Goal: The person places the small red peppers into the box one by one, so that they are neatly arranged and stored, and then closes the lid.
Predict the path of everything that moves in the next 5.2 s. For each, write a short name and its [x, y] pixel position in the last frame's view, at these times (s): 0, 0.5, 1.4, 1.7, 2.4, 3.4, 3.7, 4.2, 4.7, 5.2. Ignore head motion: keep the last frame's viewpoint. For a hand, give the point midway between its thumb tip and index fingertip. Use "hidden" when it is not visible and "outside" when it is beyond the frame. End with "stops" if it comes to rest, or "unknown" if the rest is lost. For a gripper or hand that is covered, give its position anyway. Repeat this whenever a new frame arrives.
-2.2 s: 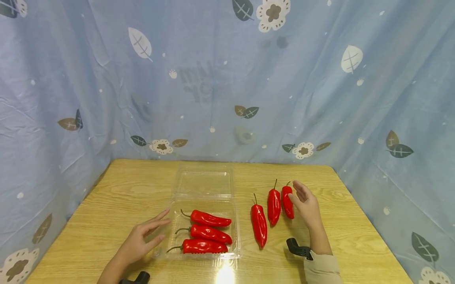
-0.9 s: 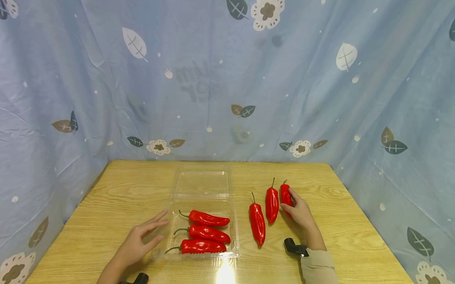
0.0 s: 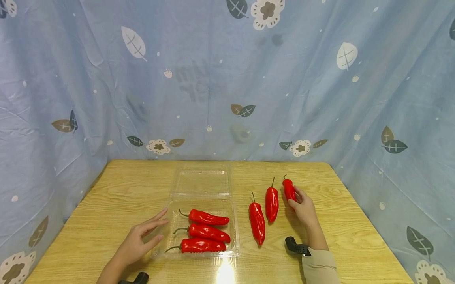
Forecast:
small red pepper: [290, 193] [289, 190] [249, 191] [235, 200] [212, 221] [202, 240] [201, 241] [203, 240] [205, 239] [208, 238]
right hand: [294, 193] [293, 189] [253, 194] [239, 202] [214, 223] [203, 243] [202, 244] [201, 243] [206, 231] [227, 211]

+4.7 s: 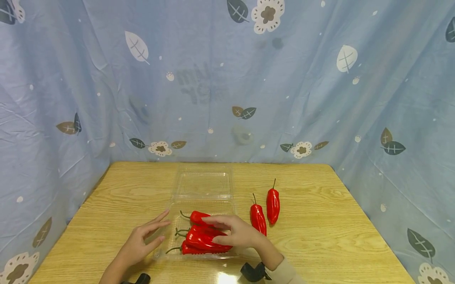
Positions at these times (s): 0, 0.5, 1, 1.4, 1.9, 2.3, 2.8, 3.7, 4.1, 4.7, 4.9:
small red pepper: [273, 206] [273, 206] [273, 206] [273, 206] [273, 206] [269, 202] [271, 203] [272, 202] [268, 198] [253, 194] [246, 194]
right hand: [208, 232] [228, 212] [257, 196] [276, 193] [280, 200] [277, 201] [276, 202] [278, 200] [276, 197] [265, 195] [258, 196]

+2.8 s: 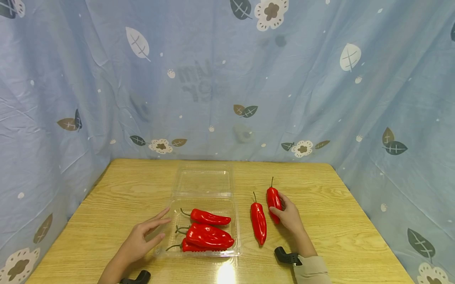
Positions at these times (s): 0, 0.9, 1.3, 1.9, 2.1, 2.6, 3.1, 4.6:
small red pepper: [274, 204] [275, 201] [273, 198] [262, 195] [255, 195] [238, 199] [224, 207] [206, 223]
right hand: [277, 201] [279, 199] [277, 196] [266, 194] [258, 195] [240, 198] [225, 205] [206, 223]

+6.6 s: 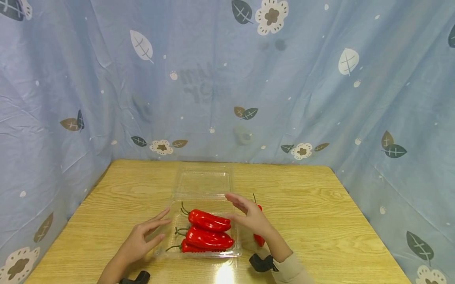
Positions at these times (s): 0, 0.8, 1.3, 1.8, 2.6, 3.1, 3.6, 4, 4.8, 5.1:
small red pepper: [259, 236] [259, 236] [259, 223] [260, 224] [261, 222] [262, 216] [254, 206] [243, 201] [215, 201] [212, 203]
right hand: [228, 206] [256, 211] [261, 215] [258, 219] [261, 217] [262, 212] [254, 202] [242, 197] [214, 200] [211, 203]

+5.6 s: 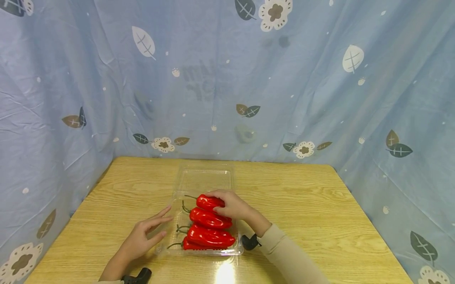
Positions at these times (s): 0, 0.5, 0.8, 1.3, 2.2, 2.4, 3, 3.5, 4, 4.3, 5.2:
right hand: [210, 203] [207, 206] [207, 205] [208, 203] [230, 185] [235, 182] [238, 181] [236, 182] [236, 178] stops

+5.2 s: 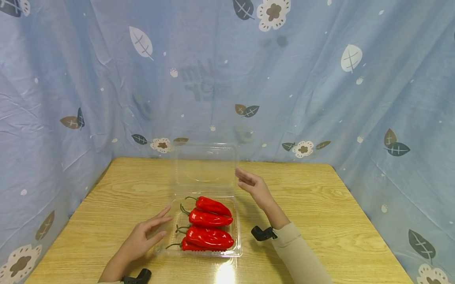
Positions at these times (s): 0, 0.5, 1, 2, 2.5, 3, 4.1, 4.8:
clear plastic box with hinged lid: [203, 204] [203, 207] [202, 214] [200, 223] stops
left hand: [169, 226] [169, 226] [169, 226] [163, 219] [161, 215] [170, 230] [159, 250] [160, 253]
right hand: [238, 177] [241, 183] [244, 192] [239, 215] [233, 228] [231, 232] [234, 244] [238, 254]

